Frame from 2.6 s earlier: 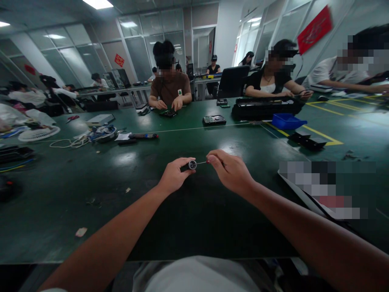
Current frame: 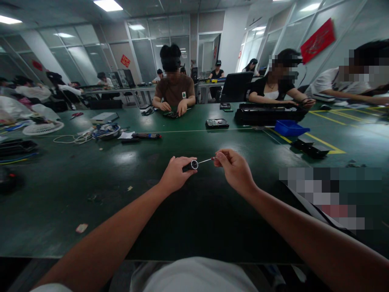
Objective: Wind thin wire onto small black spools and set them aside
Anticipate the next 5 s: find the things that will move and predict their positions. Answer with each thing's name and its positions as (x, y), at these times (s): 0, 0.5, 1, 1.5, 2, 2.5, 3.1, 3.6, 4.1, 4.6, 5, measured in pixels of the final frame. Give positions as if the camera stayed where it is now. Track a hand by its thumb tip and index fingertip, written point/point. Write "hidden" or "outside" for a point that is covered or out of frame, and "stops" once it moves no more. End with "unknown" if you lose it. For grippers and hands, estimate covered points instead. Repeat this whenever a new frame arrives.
left hand: (195, 171)/(197, 159) (193, 170)/(195, 159) (193, 170)/(196, 160) (194, 171)/(197, 161) (194, 172)/(197, 162) (193, 171)/(196, 161) (192, 171)/(196, 161) (194, 173)/(197, 162) (194, 171)/(196, 161) (199, 175)/(198, 165) (200, 180)/(203, 177)
right hand: (217, 152)/(215, 156) (209, 163)/(212, 164) (213, 162)/(207, 159) (212, 159)/(207, 158) (213, 160)/(206, 159) (213, 162)/(209, 157) (218, 152)/(217, 156) (214, 157)/(213, 158) stops

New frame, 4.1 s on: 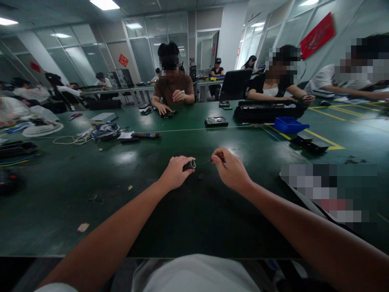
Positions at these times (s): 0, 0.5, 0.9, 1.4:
left hand: (193, 170)/(196, 160) (199, 173)/(197, 163) (200, 179)/(203, 175) (200, 178)/(204, 177)

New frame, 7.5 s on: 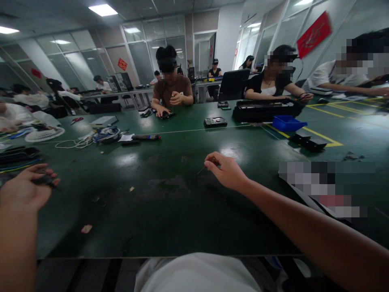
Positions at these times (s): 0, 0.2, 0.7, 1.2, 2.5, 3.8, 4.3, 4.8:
small black cylinder with silver rim: (43, 179) (85, 162) (185, 160) (185, 165) (188, 167) stops
thin precision screwdriver: (207, 166) (207, 165) (212, 157) (209, 160) (206, 164) (207, 166) (210, 159) (211, 158)
left hand: (56, 171)/(53, 167) (89, 160)/(89, 153) (184, 159)/(189, 153) (188, 166)/(192, 159) (192, 173)/(194, 162) stops
right hand: (206, 162)/(206, 164) (207, 161)/(207, 162) (212, 155)/(211, 155) (210, 158)/(208, 157) (207, 166)/(204, 164) (209, 163)/(204, 160) (214, 152)/(211, 155) (214, 152)/(212, 154)

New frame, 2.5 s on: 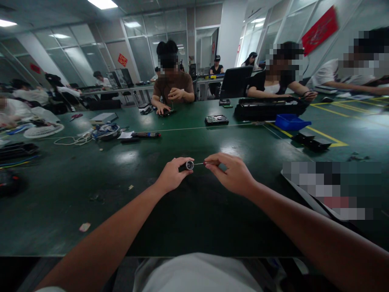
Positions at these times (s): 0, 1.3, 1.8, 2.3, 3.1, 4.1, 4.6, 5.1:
thin precision screwdriver: (207, 163) (208, 165) (211, 158) (212, 157) (209, 163) (214, 157) (212, 156) (209, 160)
right hand: (208, 165)/(205, 163) (210, 162)/(204, 159) (216, 150)/(212, 154) (215, 151)/(213, 153) (210, 161)/(206, 163) (217, 147)/(215, 152) (215, 150)/(213, 152) (209, 161)/(210, 160)

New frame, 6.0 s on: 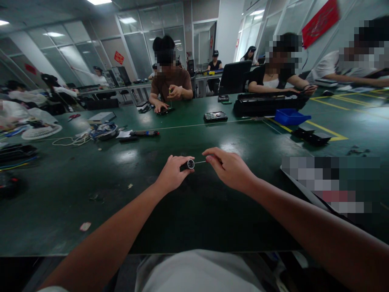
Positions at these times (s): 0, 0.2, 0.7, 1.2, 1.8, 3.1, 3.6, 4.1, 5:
thin precision screwdriver: (208, 161) (209, 160) (209, 156) (211, 153) (210, 155) (207, 161) (208, 161) (208, 156) (209, 154)
right hand: (208, 158)/(203, 157) (209, 160)/(204, 155) (209, 153)/(209, 152) (214, 146)/(213, 149) (210, 150)/(211, 154) (207, 158)/(201, 156) (209, 157)/(204, 151) (210, 154)/(209, 152) (212, 148)/(210, 150)

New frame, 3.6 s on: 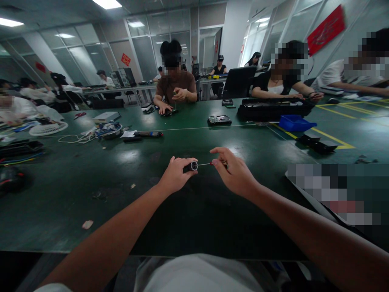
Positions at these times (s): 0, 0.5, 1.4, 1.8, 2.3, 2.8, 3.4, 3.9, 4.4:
right hand: (214, 160)/(209, 154) (215, 157)/(214, 155) (217, 151)/(215, 154) (216, 151)/(216, 157) (213, 161)/(212, 159) (215, 161)/(210, 155) (218, 150)/(216, 154) (219, 149)/(217, 153) (217, 155)/(215, 157)

